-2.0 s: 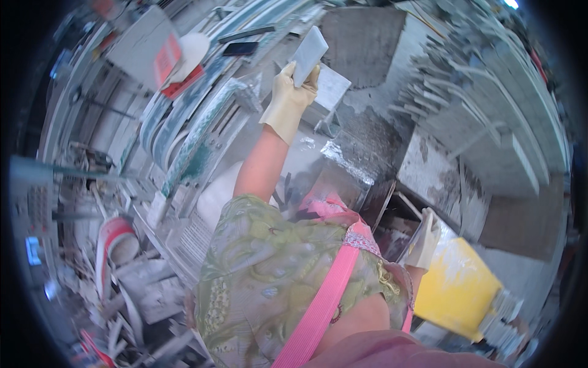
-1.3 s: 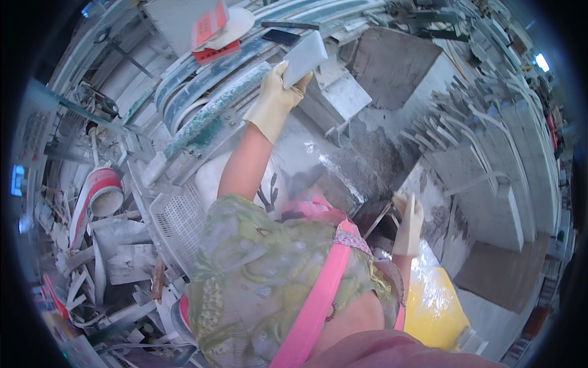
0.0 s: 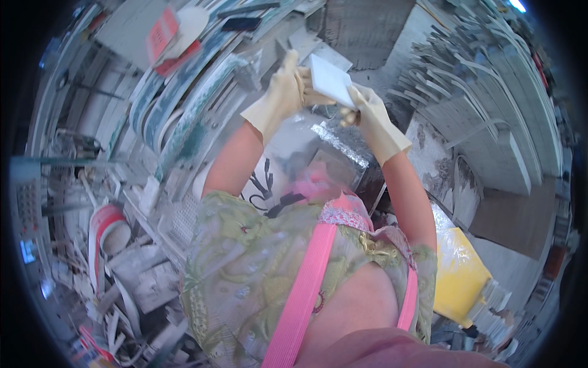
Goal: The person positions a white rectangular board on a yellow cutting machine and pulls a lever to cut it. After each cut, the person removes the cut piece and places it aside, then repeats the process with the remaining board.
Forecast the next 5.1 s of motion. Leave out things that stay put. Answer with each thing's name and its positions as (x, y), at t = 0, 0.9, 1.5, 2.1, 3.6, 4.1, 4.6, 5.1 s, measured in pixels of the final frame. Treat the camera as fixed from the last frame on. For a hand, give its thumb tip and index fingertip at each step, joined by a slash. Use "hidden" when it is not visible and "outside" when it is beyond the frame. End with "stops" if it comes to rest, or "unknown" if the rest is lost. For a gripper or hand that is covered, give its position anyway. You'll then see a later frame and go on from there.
white rectangular stone tile: (332, 81) (397, 293) (392, 315) (420, 278) (420, 269) (430, 267) (422, 276) (422, 276)
white rectangular stone tile: hidden hidden hidden (276, 349) (300, 365) (432, 276) (427, 278) (427, 278)
left hand: (298, 52)/(327, 73) (407, 290)/(395, 292) (391, 310)/(385, 308) (428, 274)/(425, 266) (429, 268)/(429, 260) (439, 272)/(434, 261) (430, 273)/(436, 258) (434, 269)/(440, 258)
right hand: (351, 89)/(339, 92) (388, 299)/(388, 288) (353, 340)/(357, 334) (264, 335)/(274, 355) (307, 364)/(303, 367) (434, 273)/(435, 276) (357, 337)/(364, 335) (300, 354)/(308, 364)

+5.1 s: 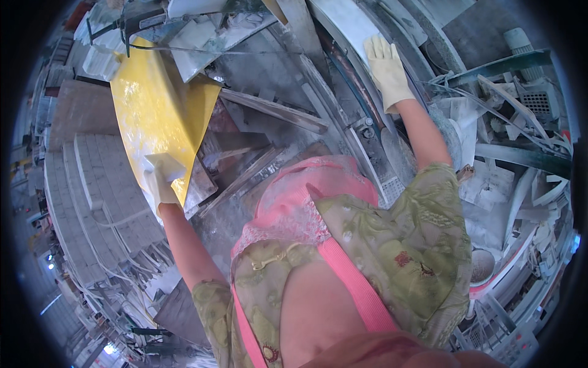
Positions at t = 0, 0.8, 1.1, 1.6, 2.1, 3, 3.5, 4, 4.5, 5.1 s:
white rectangular stone tile: (369, 48) (356, 31) (349, 11) (173, 140) (164, 165) stops
white rectangular stone tile: hidden hidden hidden hidden hidden (334, 12) (372, 51) (382, 64) (379, 61) (376, 56)
right hand: (373, 61)/(370, 40) (364, 46)/(349, 18) (366, 19)/(370, 15) (171, 133)/(170, 129) (197, 141)/(195, 130) (331, 19)/(336, 2) (370, 62)/(373, 43) (401, 98)/(394, 74) (391, 75)/(383, 49) (378, 60)/(378, 46)

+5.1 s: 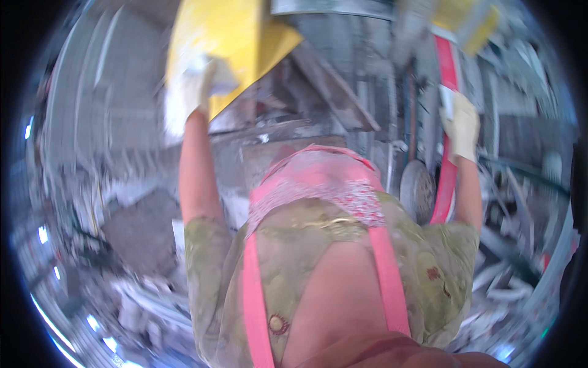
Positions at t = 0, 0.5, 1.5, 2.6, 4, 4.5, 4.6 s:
white rectangular stone tile: (448, 102) (262, 44) (216, 65) stops
white rectangular stone tile: hidden hidden (439, 43) (441, 59) (456, 124) (236, 50) (228, 53)
left hand: (213, 61)/(208, 61) (217, 59)/(208, 76) (222, 59)/(203, 66) (222, 55)/(205, 63) (222, 75)/(231, 47) (229, 46)/(207, 64) (223, 46)/(207, 64)
right hand: (448, 106)/(454, 96) (264, 42)/(265, 38) (430, 34)/(437, 38) (433, 51)/(444, 45) (454, 118)/(453, 115) (229, 54)/(232, 51) (223, 65)/(226, 54)

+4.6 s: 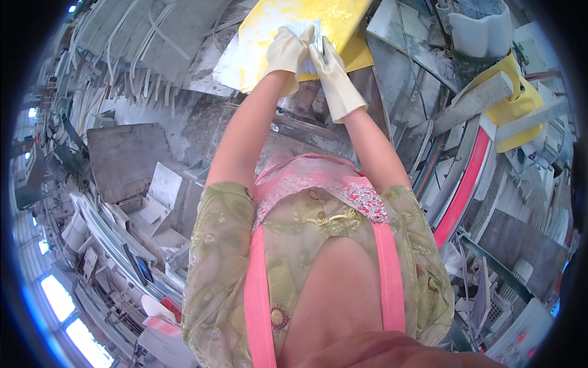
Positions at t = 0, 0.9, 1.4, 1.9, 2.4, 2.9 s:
white rectangular stone tile: (318, 40) (296, 42) (296, 41) (291, 42) (293, 44) (286, 49)
left hand: (315, 30)/(286, 36) (317, 48)/(283, 45) (318, 38)/(297, 47) (313, 47)/(285, 51) (314, 47)/(293, 52) (280, 50)/(283, 53)
right hand: (308, 47)/(313, 39) (303, 70)/(318, 54) (299, 68)/(312, 63) (301, 70)/(307, 20) (299, 70)/(310, 22) (337, 50)/(330, 42)

